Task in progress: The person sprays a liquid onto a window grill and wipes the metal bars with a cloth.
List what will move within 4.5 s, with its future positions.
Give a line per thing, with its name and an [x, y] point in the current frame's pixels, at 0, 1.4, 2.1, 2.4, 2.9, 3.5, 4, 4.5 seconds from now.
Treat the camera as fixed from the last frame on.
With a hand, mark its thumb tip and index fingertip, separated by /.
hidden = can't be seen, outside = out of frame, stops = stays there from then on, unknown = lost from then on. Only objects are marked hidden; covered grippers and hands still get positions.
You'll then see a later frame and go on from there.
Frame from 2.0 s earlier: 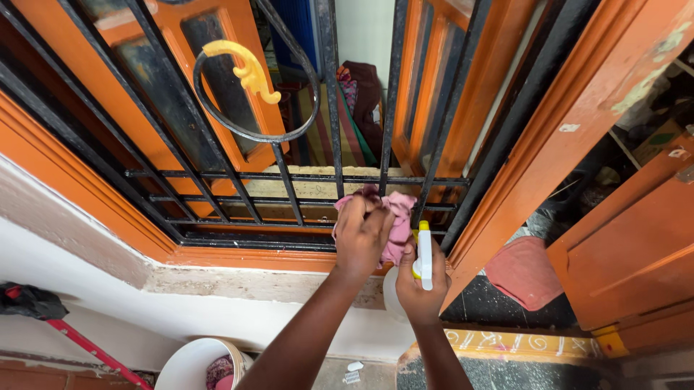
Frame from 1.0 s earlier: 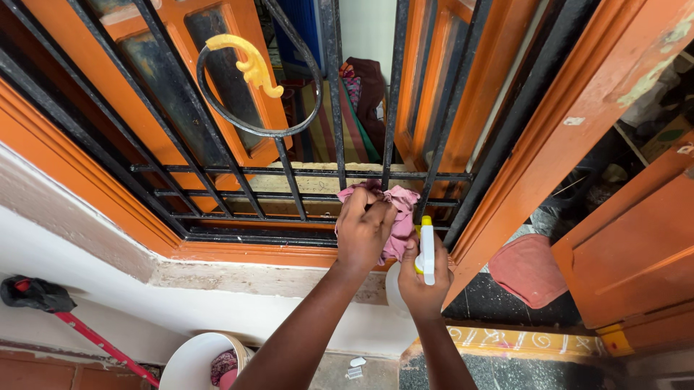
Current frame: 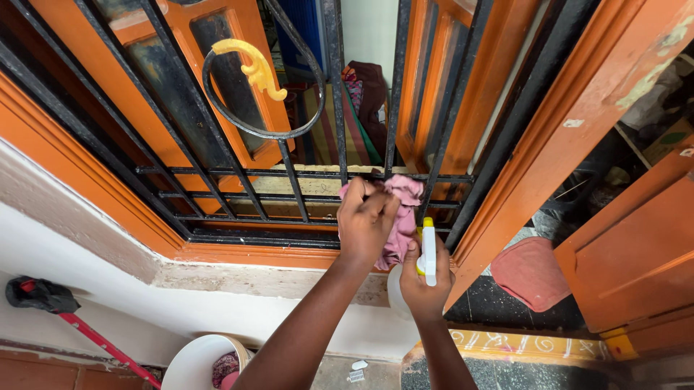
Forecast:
left hand: [396, 197]/[389, 199] [391, 209]/[388, 207] [389, 198]/[385, 194] [392, 211]/[388, 203] [394, 193]/[388, 192] [393, 199]/[389, 199] [394, 205]/[390, 202] [397, 192]/[391, 192]

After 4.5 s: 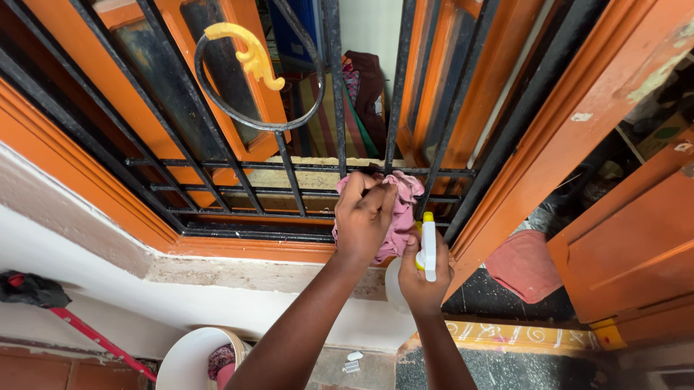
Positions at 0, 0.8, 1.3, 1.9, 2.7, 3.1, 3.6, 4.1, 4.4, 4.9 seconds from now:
pink cloth: [391, 208] [391, 213] [389, 213] [391, 213] [394, 233] [425, 218] [429, 212] [420, 222] stops
white spray bottle with yellow nozzle: [416, 261] [417, 263] [416, 263] [417, 263] [436, 273] [439, 274] [441, 273] [440, 270] stops
left hand: [395, 188]/[389, 188] [393, 189]/[389, 189] [390, 211]/[391, 207] [394, 195]/[391, 192] [391, 227]/[380, 217] [427, 212]/[425, 193] [435, 196]/[420, 195] [425, 214]/[419, 207] [423, 204]/[423, 202] [426, 203]/[418, 201]
right hand: [409, 239]/[424, 226] [410, 241]/[424, 227] [411, 241]/[426, 228] [409, 241]/[426, 227] [436, 248]/[454, 236] [437, 249]/[457, 239] [436, 249]/[455, 239] [436, 247]/[455, 237] [434, 246]/[451, 237] [432, 245]/[449, 236]

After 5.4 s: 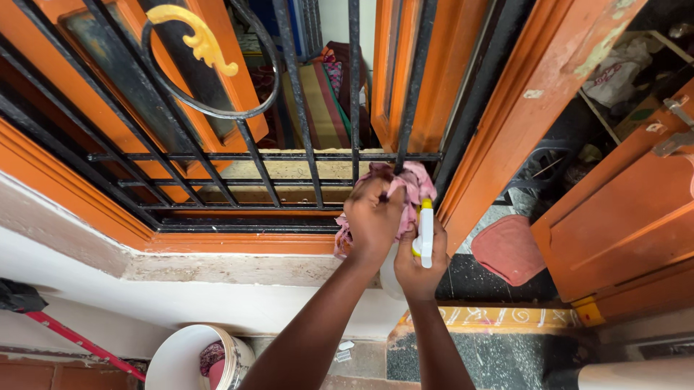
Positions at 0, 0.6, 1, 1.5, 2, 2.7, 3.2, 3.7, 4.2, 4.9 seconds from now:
left hand: [398, 187]/[394, 189] [393, 198]/[394, 190] [393, 175]/[396, 168] [396, 191]/[397, 186] [389, 186]/[390, 173] [388, 203]/[389, 187] [392, 185]/[390, 177] [388, 205]/[391, 193] [389, 188]/[393, 173] [388, 196]/[396, 181]

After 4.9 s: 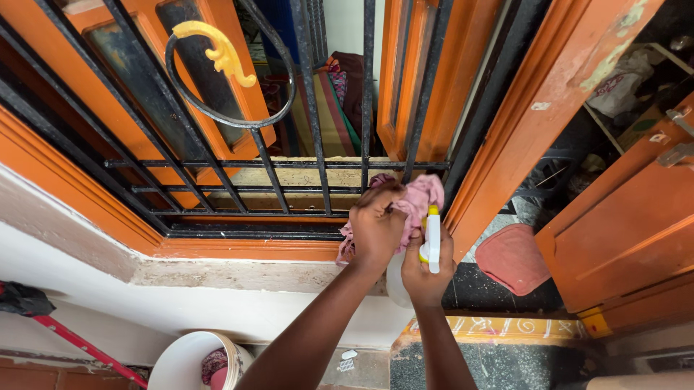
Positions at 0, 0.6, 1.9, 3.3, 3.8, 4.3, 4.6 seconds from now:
left hand: [395, 204]/[403, 189] [396, 207]/[403, 198] [402, 218]/[407, 202] [393, 204]/[401, 188] [404, 206]/[407, 193] [392, 208]/[407, 191] [398, 202]/[408, 182]

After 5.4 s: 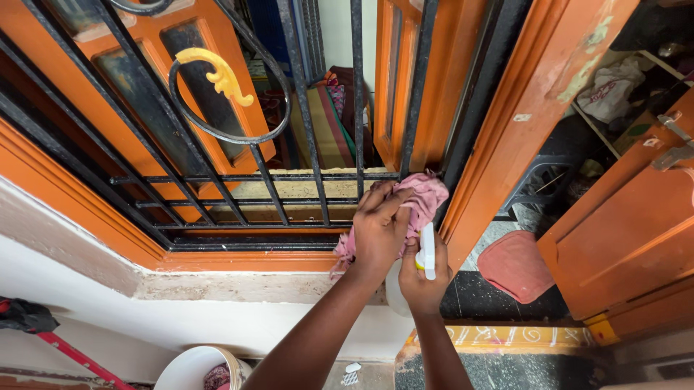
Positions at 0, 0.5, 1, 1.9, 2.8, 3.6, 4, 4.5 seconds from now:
left hand: [402, 206]/[407, 189] [395, 220]/[405, 204] [398, 206]/[405, 190] [392, 210]/[405, 191] [396, 218]/[403, 200] [394, 214]/[402, 197] [392, 222]/[403, 206] [395, 218]/[404, 204]

